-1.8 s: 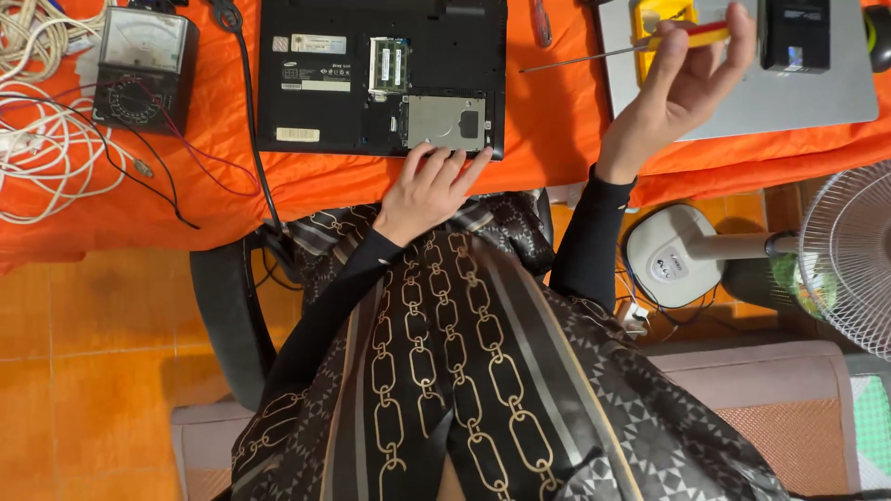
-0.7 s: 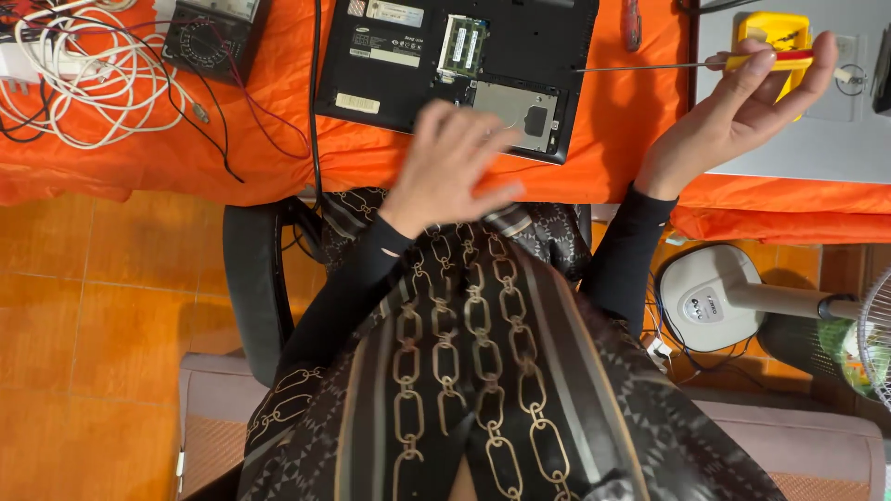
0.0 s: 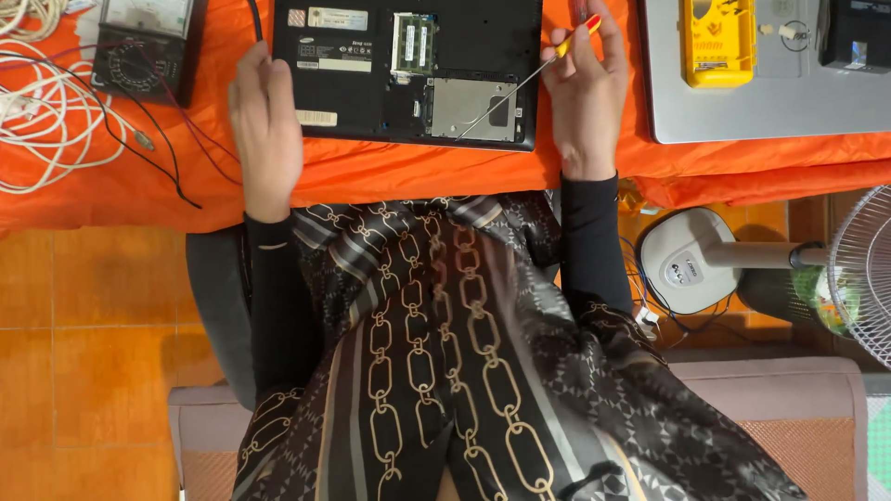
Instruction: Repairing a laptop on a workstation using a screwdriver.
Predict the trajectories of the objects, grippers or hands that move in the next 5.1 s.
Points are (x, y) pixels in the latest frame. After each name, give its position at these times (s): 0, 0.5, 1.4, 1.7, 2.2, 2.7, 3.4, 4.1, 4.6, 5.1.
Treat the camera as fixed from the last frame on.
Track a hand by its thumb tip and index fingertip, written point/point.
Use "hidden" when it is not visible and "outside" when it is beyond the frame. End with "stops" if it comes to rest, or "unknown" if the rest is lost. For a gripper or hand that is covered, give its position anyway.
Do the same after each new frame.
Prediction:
red and yellow screwdriver: (557, 54) (584, 71) (863, 48) (836, 79) (830, 94) (818, 87) (843, 99) hidden hidden (681, 10)
black Samsung laptop: (406, 53) (422, 89) (379, 114) (381, 112) (370, 126) (368, 125) (372, 113) (385, 81) (389, 90) (390, 105)
left hand: (278, 69)/(270, 46) (284, 77)/(286, 85) (290, 73)/(265, 38) (291, 65)/(276, 48) (277, 78)/(262, 62) (274, 80)/(255, 64) (272, 72)/(254, 57) (290, 54)/(276, 30) (288, 69)/(269, 38) (283, 83)/(269, 48)
right hand: (586, 36)/(591, 4) (609, 50)/(613, 21) outside (874, 82)/outside (871, 100)/outside (860, 92)/outside (878, 107)/outside unknown

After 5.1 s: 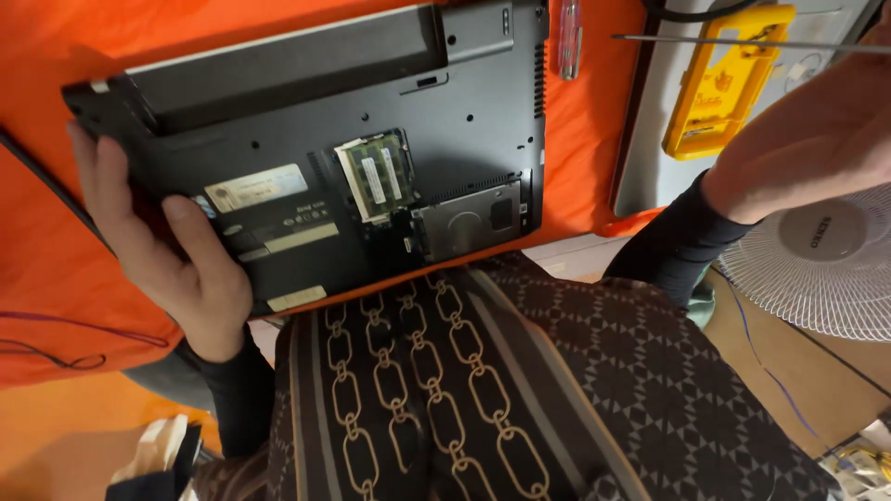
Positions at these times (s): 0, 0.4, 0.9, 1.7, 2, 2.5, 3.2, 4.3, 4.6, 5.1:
red and yellow screwdriver: (821, 46) (845, 94) (866, 174) (854, 181) (847, 184) (755, 212) (750, 193) (812, 238) (826, 244) (731, 179)
black Samsung laptop: (348, 164) (341, 110) (376, 81) (432, 162) (436, 166) (414, 205) stops
left hand: (167, 197)/(109, 151) (196, 170)/(114, 117) (178, 163)/(115, 111) (175, 232)/(86, 197) (206, 239)/(94, 210) (216, 255)/(99, 200) (218, 254)/(106, 214) (516, 303)/(500, 244) (558, 267)/(623, 235) (526, 257)/(586, 222)
right hand: outside/(885, 61) outside outside (885, 219)/outside (870, 226)/outside (746, 269)/(777, 219) (798, 203)/(774, 166) (864, 277)/outside (859, 260)/(872, 218) (733, 179)/(738, 145)

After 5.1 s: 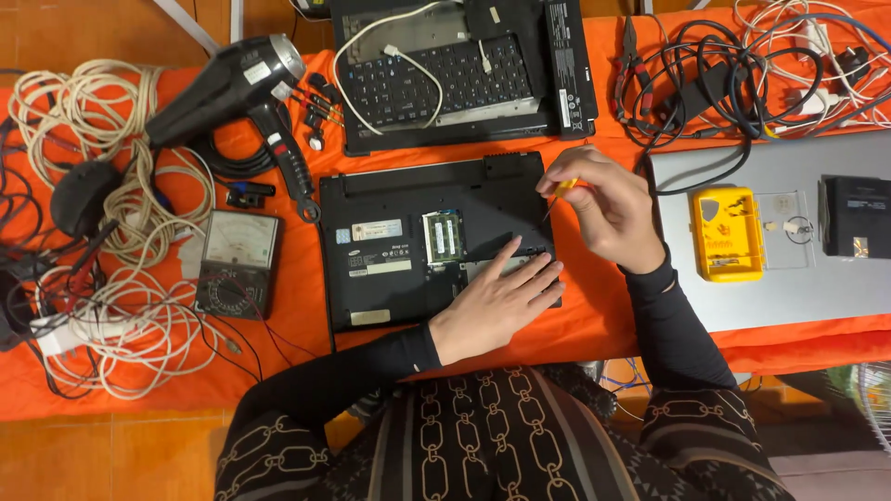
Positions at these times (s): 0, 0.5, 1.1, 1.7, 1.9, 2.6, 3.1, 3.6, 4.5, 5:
red and yellow screwdriver: (562, 189) (596, 191) (584, 192) (604, 175) (603, 178) (598, 185) (591, 216) (586, 214) (592, 211) (586, 219)
left hand: (519, 309)/(556, 280) (542, 311)/(551, 266) (542, 306)/(550, 257) (542, 303)/(536, 241) (539, 299)/(531, 242) (538, 298)/(532, 240) (542, 316)/(535, 255) (538, 318)/(533, 259) (536, 310)/(535, 263) (536, 318)/(533, 259)
right hand: (563, 189)/(557, 174) (584, 197)/(605, 164) (579, 206)/(614, 167) (620, 189)/(652, 150) (623, 188)/(655, 146) (620, 200)/(638, 170) (600, 218)/(611, 213) (575, 218)/(596, 202) (607, 213)/(625, 192) (575, 227)/(607, 209)

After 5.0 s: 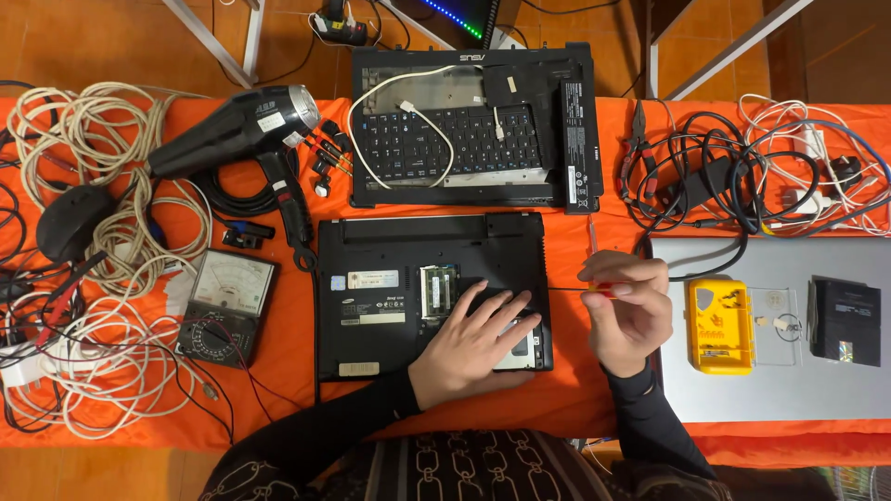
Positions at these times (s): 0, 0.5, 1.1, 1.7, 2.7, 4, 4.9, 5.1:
right hand: (581, 295)/(615, 282) (580, 300)/(610, 274) (582, 296)/(617, 273) (594, 296)/(624, 273) (585, 293)/(620, 276) (579, 293)/(619, 279) (599, 290)/(630, 273) (574, 294)/(615, 276)

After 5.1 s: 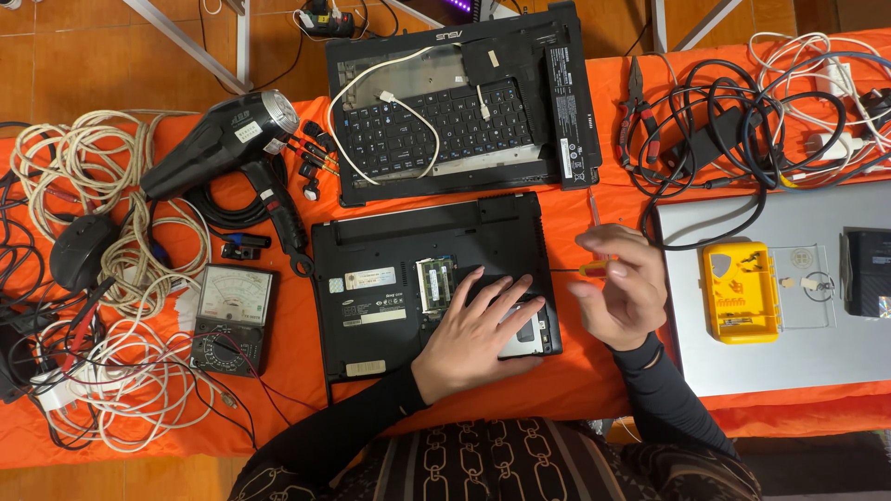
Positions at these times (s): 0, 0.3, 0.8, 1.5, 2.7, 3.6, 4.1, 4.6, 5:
red and yellow screwdriver: (586, 270) (588, 270) (587, 272) (590, 273) (607, 273) (602, 272) (602, 273) (600, 277) (605, 271)
right hand: (571, 283)/(609, 262) (582, 276)/(622, 259) (571, 276)/(611, 265) (571, 276)/(616, 253) (590, 272)/(625, 258) (602, 274)/(636, 257) (588, 274)/(625, 256) (584, 281)/(625, 261) (608, 277)/(639, 255)

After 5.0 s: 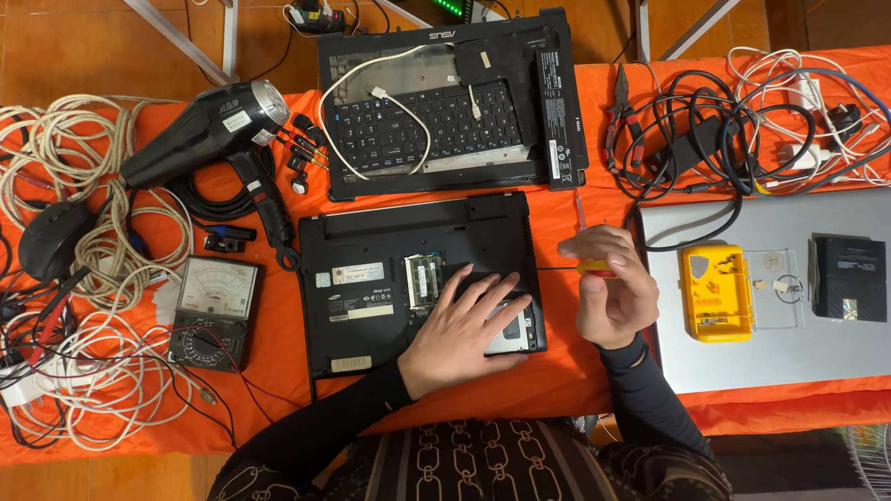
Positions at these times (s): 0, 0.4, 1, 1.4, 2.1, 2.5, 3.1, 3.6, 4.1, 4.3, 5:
right hand: (583, 273)/(613, 252) (577, 270)/(617, 252) (582, 272)/(613, 255) (565, 274)/(603, 253) (564, 280)/(597, 263) (569, 278)/(591, 260) (587, 272)/(598, 255) (573, 279)/(590, 262) (586, 274)/(604, 260) (593, 274)/(617, 258) (580, 281)/(599, 263)

